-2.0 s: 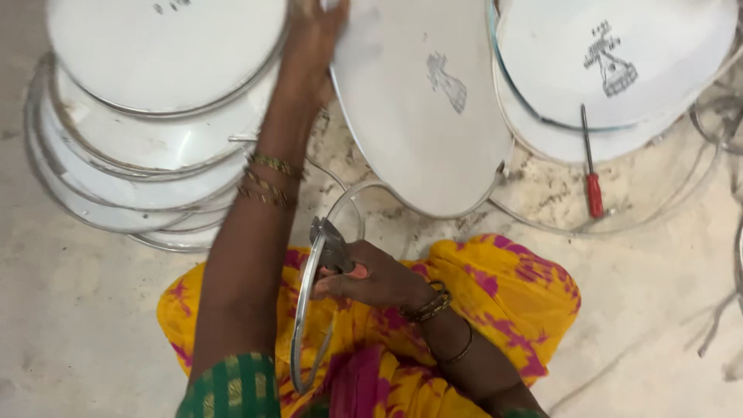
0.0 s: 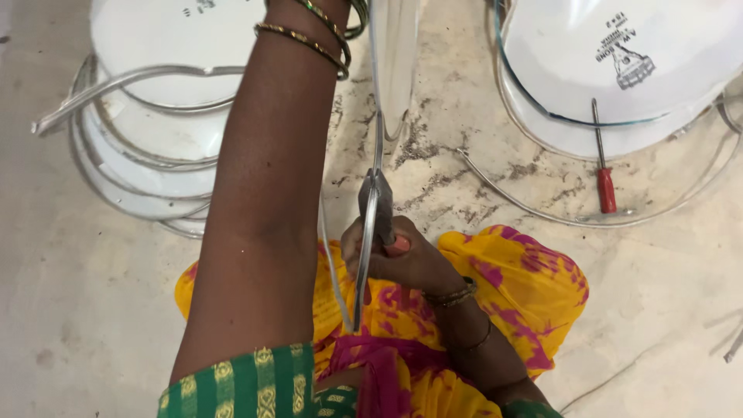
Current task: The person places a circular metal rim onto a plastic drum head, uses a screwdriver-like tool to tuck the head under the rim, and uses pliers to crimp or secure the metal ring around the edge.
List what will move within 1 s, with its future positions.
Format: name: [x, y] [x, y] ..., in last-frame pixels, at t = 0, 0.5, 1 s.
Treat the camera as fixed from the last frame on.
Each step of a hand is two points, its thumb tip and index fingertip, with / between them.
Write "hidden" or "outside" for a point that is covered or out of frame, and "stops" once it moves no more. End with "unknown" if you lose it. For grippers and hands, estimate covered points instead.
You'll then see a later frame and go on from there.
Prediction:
bent silver metal rim strip: [368, 238] [325, 224] [322, 217]
red-handled pliers: [382, 218] [343, 194] [343, 190]
right hand: [353, 265]/[351, 256] [331, 232]/[309, 211] [336, 232]/[314, 192]

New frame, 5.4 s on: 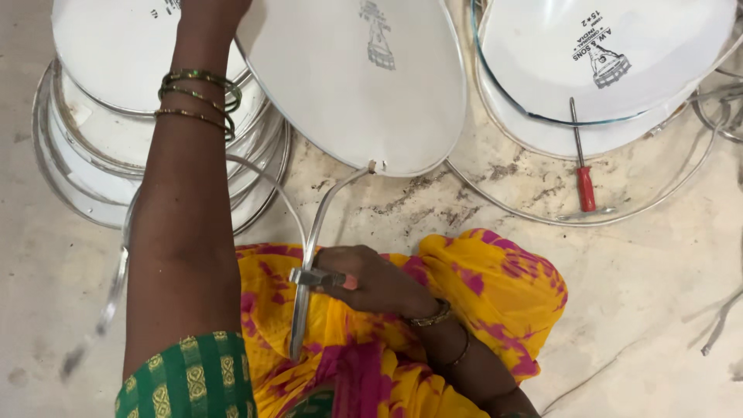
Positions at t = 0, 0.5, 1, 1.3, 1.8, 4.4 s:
bent silver metal rim strip: [309, 258] [316, 228] [319, 222] [341, 230] [327, 225] hidden
red-handled pliers: [325, 279] [347, 204] [355, 212] [382, 205] [576, 174] hidden
right hand: [314, 290]/[316, 281] [329, 225]/[328, 218] [351, 218]/[346, 191] [412, 221]/[382, 190] [588, 207]/[569, 169] outside

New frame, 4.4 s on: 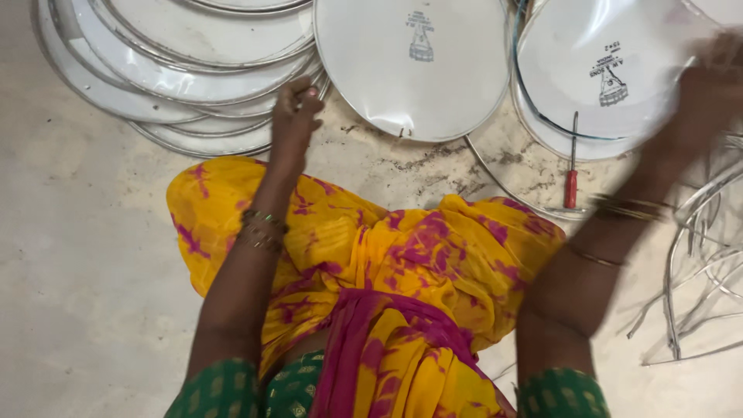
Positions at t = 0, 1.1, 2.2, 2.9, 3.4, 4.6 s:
white plastic drum head with printed logo: [412, 49] outside [400, 164] [414, 158] [418, 148] [531, 42]
thin dark wire hoop: hidden hidden [399, 149] [413, 148] [415, 140] [478, 180]
left hand: [316, 91]/[310, 81] [346, 144]/[343, 130] [408, 54]/[397, 45] [420, 58]/[398, 67] [419, 61]/[394, 57] [470, 232]/[440, 205]
right hand: [711, 75]/[740, 55] outside [514, 69]/[523, 33] [540, 62]/[522, 68] [527, 47]/[514, 56] outside

